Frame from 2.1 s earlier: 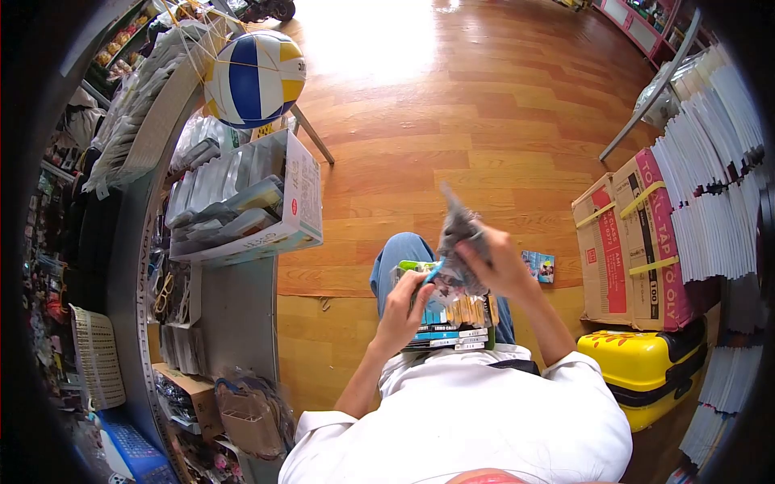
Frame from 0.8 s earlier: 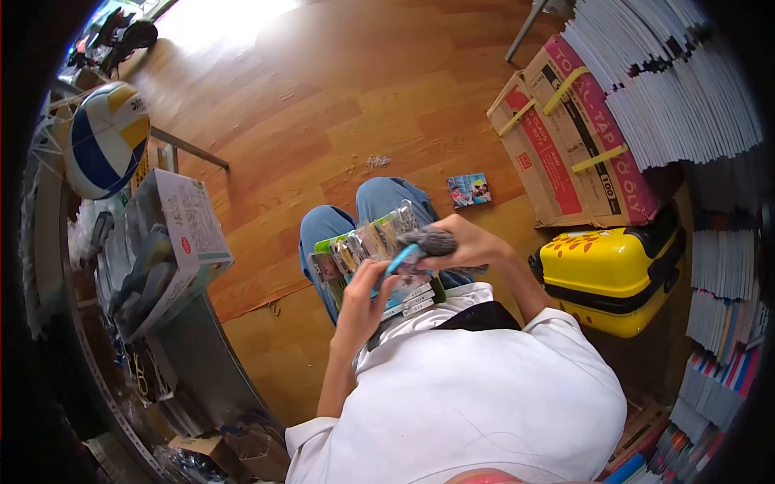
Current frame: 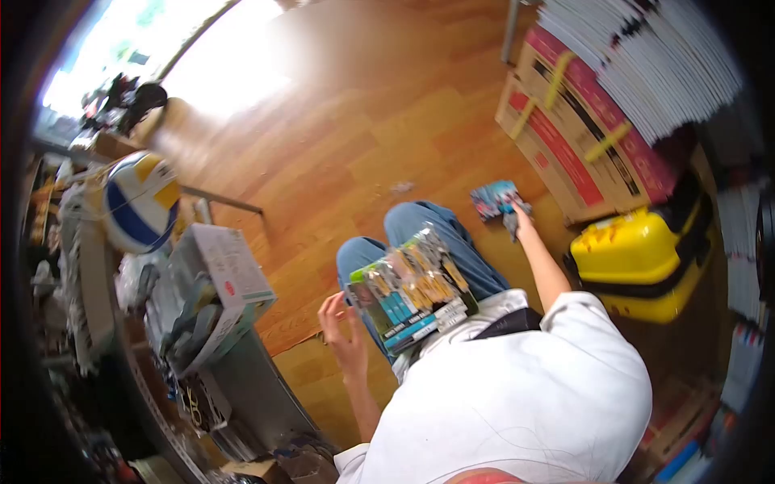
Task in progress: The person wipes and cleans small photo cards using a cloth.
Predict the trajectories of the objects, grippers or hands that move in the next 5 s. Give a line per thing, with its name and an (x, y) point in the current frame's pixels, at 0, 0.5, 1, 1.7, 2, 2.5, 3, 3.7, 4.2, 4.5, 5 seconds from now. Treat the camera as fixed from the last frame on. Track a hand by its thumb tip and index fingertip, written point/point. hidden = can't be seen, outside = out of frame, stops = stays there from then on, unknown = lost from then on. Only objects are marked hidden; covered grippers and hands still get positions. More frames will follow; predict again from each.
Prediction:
gray cleaning cloth: (512, 220) (515, 218) (521, 261) (454, 247) (426, 259) (381, 308) (387, 300) (403, 304) (377, 275) (386, 236) (384, 230)
blue photo card box: hidden hidden hidden (376, 316) (362, 323) (377, 337) (377, 332) (373, 333) (348, 305) (381, 319) (350, 309)
left hand: (355, 308)/(346, 296) (360, 311)/(355, 299) (374, 305)/(368, 294) (387, 320)/(377, 319) (353, 330)/(348, 322) (380, 327)/(382, 313) (373, 322)/(375, 309) (368, 309)/(361, 300) (381, 300)/(372, 289) (384, 309)/(382, 302) (343, 303)/(350, 305)
right hand: (512, 200)/(512, 205) (506, 200)/(511, 212) (502, 252)/(509, 260) (433, 257)/(446, 247) (417, 259)/(417, 249) (368, 319)/(374, 306) (368, 310)/(373, 293) (364, 267)/(364, 321) (346, 270)/(372, 270) (354, 225)/(372, 240) (352, 207)/(369, 232)

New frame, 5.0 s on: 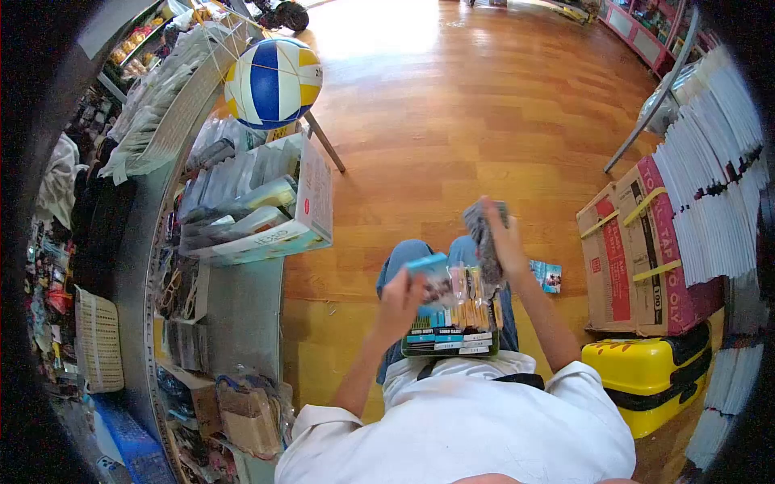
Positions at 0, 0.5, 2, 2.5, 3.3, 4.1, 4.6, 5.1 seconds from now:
gray cleaning cloth: (486, 238) (474, 224) (537, 304) (559, 320) (439, 283) (438, 269) (459, 265) (435, 266)
blue photo card box: (430, 282) (417, 247) (537, 275) stops
blue photo card box: hidden hidden hidden (428, 313) (418, 309) (436, 301) (432, 282) (436, 296)
left hand: (421, 276)/(419, 283) (396, 246)/(405, 247) (389, 295)/(388, 287) (444, 313)/(430, 310) (400, 304)/(400, 301) (425, 287)/(425, 280) (421, 289)/(423, 287) (440, 296)/(439, 295)
right hand: (475, 207)/(471, 234) (481, 195)/(467, 206) (536, 285)/(537, 295) (551, 303)/(551, 313) (442, 275)/(434, 262) (428, 274)/(441, 270) (454, 250)/(450, 262) (426, 279)/(440, 269)

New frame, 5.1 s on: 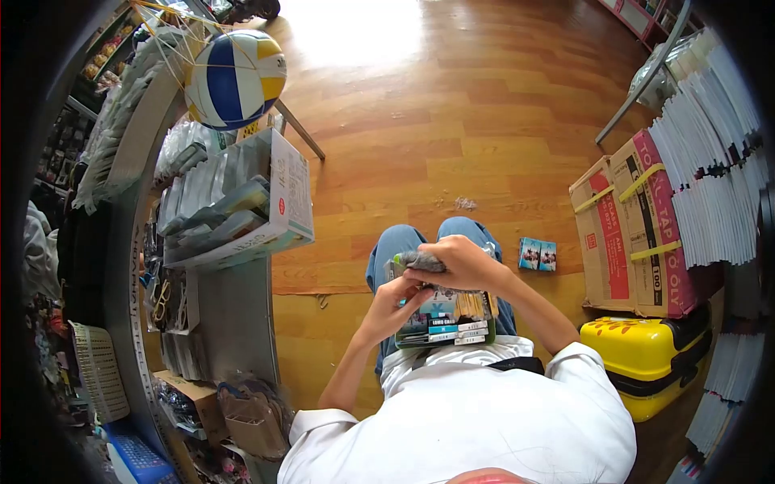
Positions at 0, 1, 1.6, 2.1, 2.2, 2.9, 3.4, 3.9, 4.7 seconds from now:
gray cleaning cloth: (420, 261) (440, 230) (488, 213) (483, 269) (481, 270) (553, 290) (539, 288) (583, 292) (413, 292)
blue photo card box: (425, 290) (413, 274) (393, 267) (439, 269) (436, 270) (556, 258) (550, 255) stops
left hand: (428, 293)/(427, 291) (420, 288)/(418, 288) (399, 277)/(400, 271) (416, 272)/(417, 248) (415, 277)/(418, 252) (407, 271)/(399, 252) (386, 292)/(382, 278) (409, 318)/(412, 295) (395, 300)/(387, 282)
right hand: (412, 277)/(426, 263) (443, 205)/(433, 230) (491, 189)/(483, 200) (465, 274)/(452, 244) (459, 278)/(449, 246) (561, 269)/(557, 275) (546, 265)/(542, 278) (580, 265)/(579, 279) (438, 305)/(420, 306)

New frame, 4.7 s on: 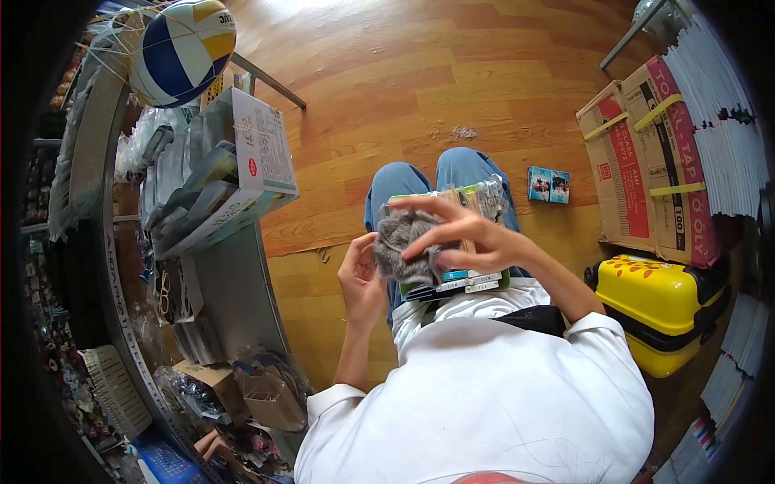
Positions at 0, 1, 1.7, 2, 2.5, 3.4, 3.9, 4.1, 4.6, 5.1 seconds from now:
gray cleaning cloth: (406, 246) (419, 215) (425, 225) (449, 226) (457, 215) (438, 229) (466, 199) (531, 169) (564, 238) (538, 215)
blue photo card box: hidden (431, 247) (425, 254) (422, 249) (428, 227) (387, 205) (433, 218) (412, 223) (558, 206) (542, 182)
left hand: (390, 254)/(378, 233) (428, 248)/(422, 233) (417, 241)/(406, 224) (410, 242)/(402, 224) (430, 249)/(406, 239) (388, 225)/(392, 223) (452, 248)/(450, 238) (421, 237)/(422, 229) (497, 236)/(496, 216) (403, 253)/(408, 245)
right hand: (438, 260)/(416, 263) (429, 251)/(421, 245) (443, 250)/(431, 232) (448, 243)/(446, 231) (454, 211)/(444, 214) (432, 255)/(444, 245) (456, 204)/(470, 208) (535, 160)/(531, 181) (563, 217)/(560, 216) (543, 188)/(539, 199)

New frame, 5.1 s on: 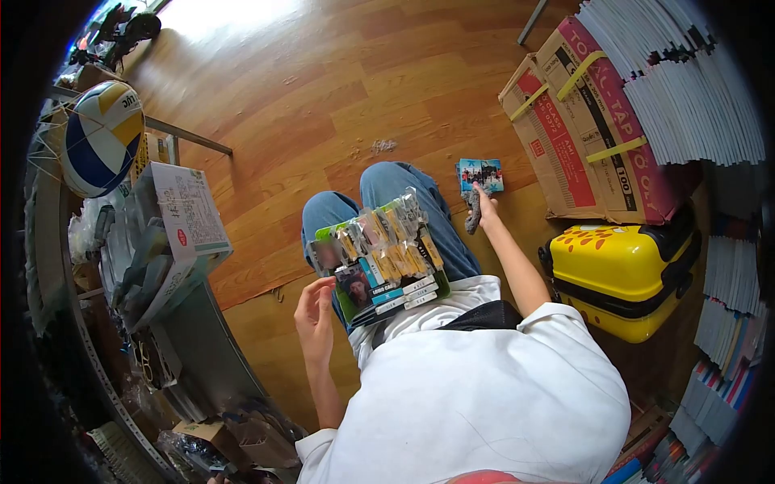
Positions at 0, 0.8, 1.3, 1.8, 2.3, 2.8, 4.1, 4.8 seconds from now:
gray cleaning cloth: (473, 209) (506, 235) (391, 254) (416, 270) (423, 267) (401, 275) (315, 281) (338, 174)
portrait photo card: (354, 287) (351, 289) (335, 292) (368, 257) (372, 252) (343, 269) (246, 293) (273, 171)
dark photo card box: hidden hidden (345, 310) (344, 289) (343, 284) (348, 287) (348, 287) (342, 288)
left hand: (327, 290)/(331, 281) (346, 286)/(338, 273) (318, 294)/(314, 286) (328, 281)/(324, 264) (329, 282)/(325, 272) (300, 281)/(275, 244) (266, 303)/(246, 309) (345, 292)/(338, 281)
right hand: (473, 182)/(472, 193) (511, 179)/(495, 206) (371, 253)/(368, 243) (391, 270)/(388, 264) (396, 263)/(397, 260) (364, 265)/(347, 253) (334, 283)/(287, 276) (350, 176)/(304, 160)

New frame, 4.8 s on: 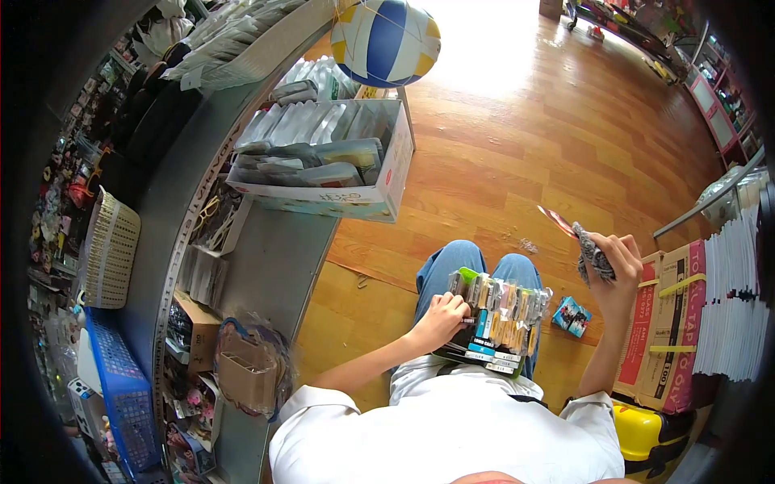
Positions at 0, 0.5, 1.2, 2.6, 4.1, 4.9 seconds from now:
gray cleaning cloth: (592, 255) (568, 234) (538, 225) (498, 307) (583, 283) (583, 278)
portrait photo card: (557, 221) (554, 211) (521, 206) (369, 281) hidden hidden
dark photo card box: (461, 319) (450, 293) (485, 289) (356, 311) (177, 230) hidden
left hand: (463, 324)/(466, 313) (444, 268)/(453, 269) (477, 255)/(502, 272) (365, 293)/(361, 294) (212, 137)/(212, 138) (224, 125)/(223, 126)
right hand: (588, 260)/(591, 236) (567, 237)/(569, 224) (528, 219)/(525, 216) (489, 318)/(491, 293) (579, 270)/(577, 271) (584, 260)/(582, 263)

